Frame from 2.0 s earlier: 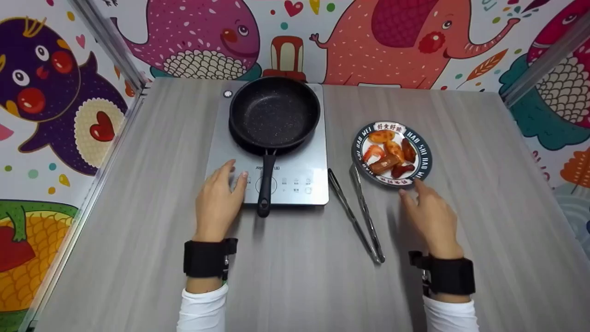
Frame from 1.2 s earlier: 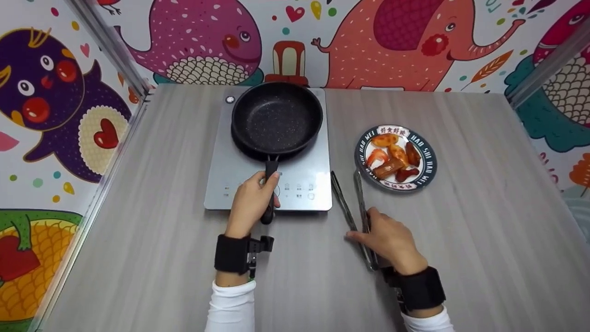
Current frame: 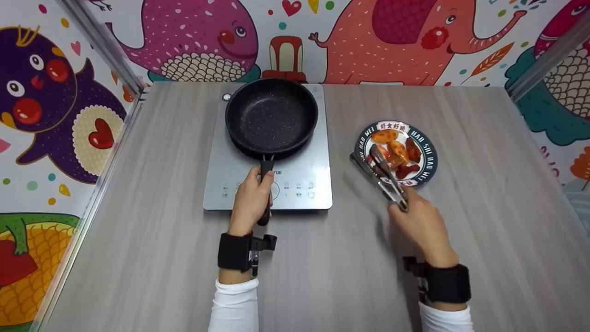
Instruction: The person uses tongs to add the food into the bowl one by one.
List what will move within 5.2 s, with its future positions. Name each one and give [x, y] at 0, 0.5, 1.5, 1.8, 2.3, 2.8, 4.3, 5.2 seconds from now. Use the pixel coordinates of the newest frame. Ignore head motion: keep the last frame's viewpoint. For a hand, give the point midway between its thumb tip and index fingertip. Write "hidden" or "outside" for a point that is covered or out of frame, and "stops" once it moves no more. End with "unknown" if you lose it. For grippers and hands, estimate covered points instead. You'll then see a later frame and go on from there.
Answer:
metal tongs: [387, 181] [424, 163] [437, 167] [437, 167] [432, 171] [435, 171] [354, 136] [310, 118]
orange-brown chicken drumstick: [412, 150] [412, 150] [412, 150] [412, 150] [417, 150] [419, 146] [329, 102] [291, 104]
right hand: [397, 199] [433, 181] [440, 186] [439, 192] [434, 194] [435, 190] [359, 155] [321, 134]

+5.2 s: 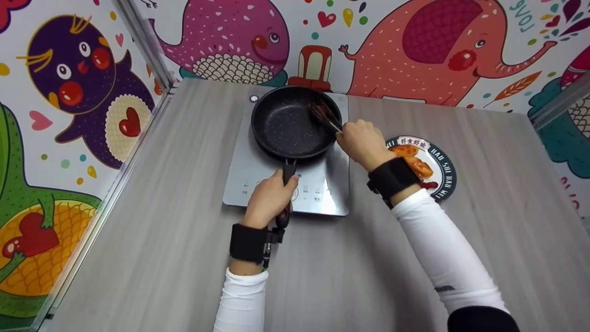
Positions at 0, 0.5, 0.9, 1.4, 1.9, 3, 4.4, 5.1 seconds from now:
metal tongs: [336, 125] [332, 126] [332, 127] [334, 129] [344, 129] [381, 162] [450, 177] [446, 185]
right hand: [345, 141] [340, 138] [340, 139] [338, 145] [351, 148] [379, 175] [447, 184] [443, 197]

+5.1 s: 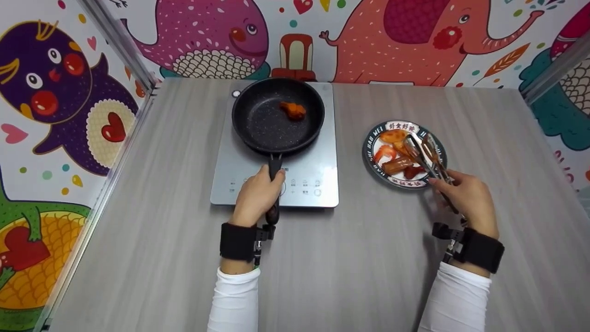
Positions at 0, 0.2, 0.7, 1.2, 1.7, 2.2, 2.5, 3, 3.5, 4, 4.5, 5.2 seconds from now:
metal tongs: [435, 168] [435, 168] [434, 171] [436, 172] [434, 174] [437, 172] [438, 171] [441, 167] [435, 158] [420, 156] [394, 148] [347, 151]
golden chicken wing: [407, 149] [407, 149] [407, 149] [417, 152] [418, 151] [420, 150] [420, 148] [423, 142] [417, 131] [401, 124] [372, 114] [320, 118]
right hand: [432, 181] [433, 180] [433, 182] [436, 181] [433, 185] [437, 182] [436, 181] [438, 177] [434, 170] [419, 164] [395, 156] [351, 161]

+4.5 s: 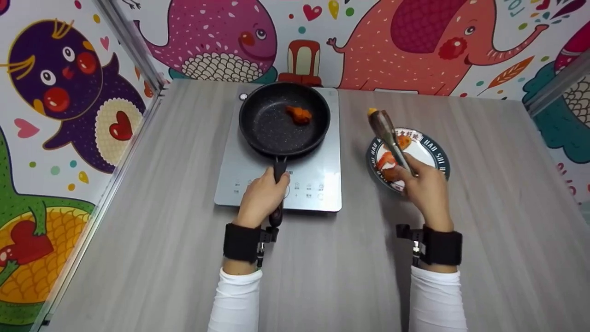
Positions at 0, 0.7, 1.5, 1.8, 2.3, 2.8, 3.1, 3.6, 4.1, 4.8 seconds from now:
metal tongs: [398, 155] [352, 156] [335, 152] [329, 146] [322, 138] [308, 120] [299, 115] [302, 116] stops
golden chicken wing: [378, 120] [327, 123] [310, 123] [302, 120] [295, 121] [284, 107] [275, 105] [277, 105] stops
right hand: [399, 162] [355, 166] [339, 163] [333, 159] [327, 151] [314, 130] [304, 125] [306, 126] [306, 128] [306, 132]

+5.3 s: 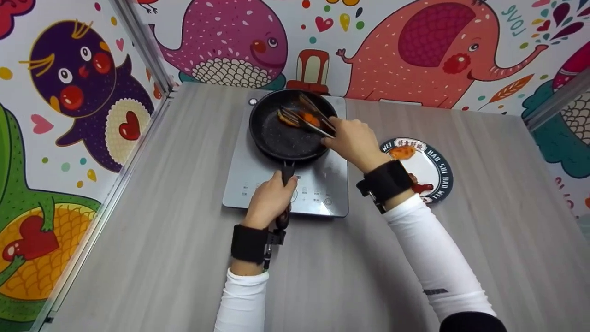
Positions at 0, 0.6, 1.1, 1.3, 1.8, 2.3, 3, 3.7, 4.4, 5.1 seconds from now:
metal tongs: [322, 126] [337, 142] [346, 158] [350, 161] [362, 158] [389, 157] [421, 172] [418, 174] [412, 175] [412, 175]
right hand: [325, 138] [339, 151] [350, 170] [352, 172] [364, 170] [390, 170] [423, 179] [414, 186] [406, 185] [408, 185]

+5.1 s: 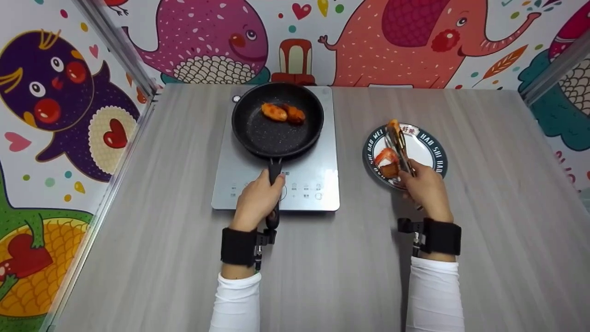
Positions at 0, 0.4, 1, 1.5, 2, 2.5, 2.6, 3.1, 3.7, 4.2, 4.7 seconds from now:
metal tongs: [404, 162] [409, 161] [410, 154] [399, 150] [376, 145] [332, 150] [329, 151] [310, 153] [296, 139] [282, 134] [277, 134]
golden chicken wing: [395, 130] [399, 131] [400, 121] [387, 109] [360, 100] [310, 108] [306, 111] [286, 115] [267, 110] [254, 115] [252, 116]
right hand: [400, 172] [405, 171] [406, 162] [397, 156] [374, 154] [336, 162] [332, 164] [313, 165] [296, 149] [281, 145] [277, 148]

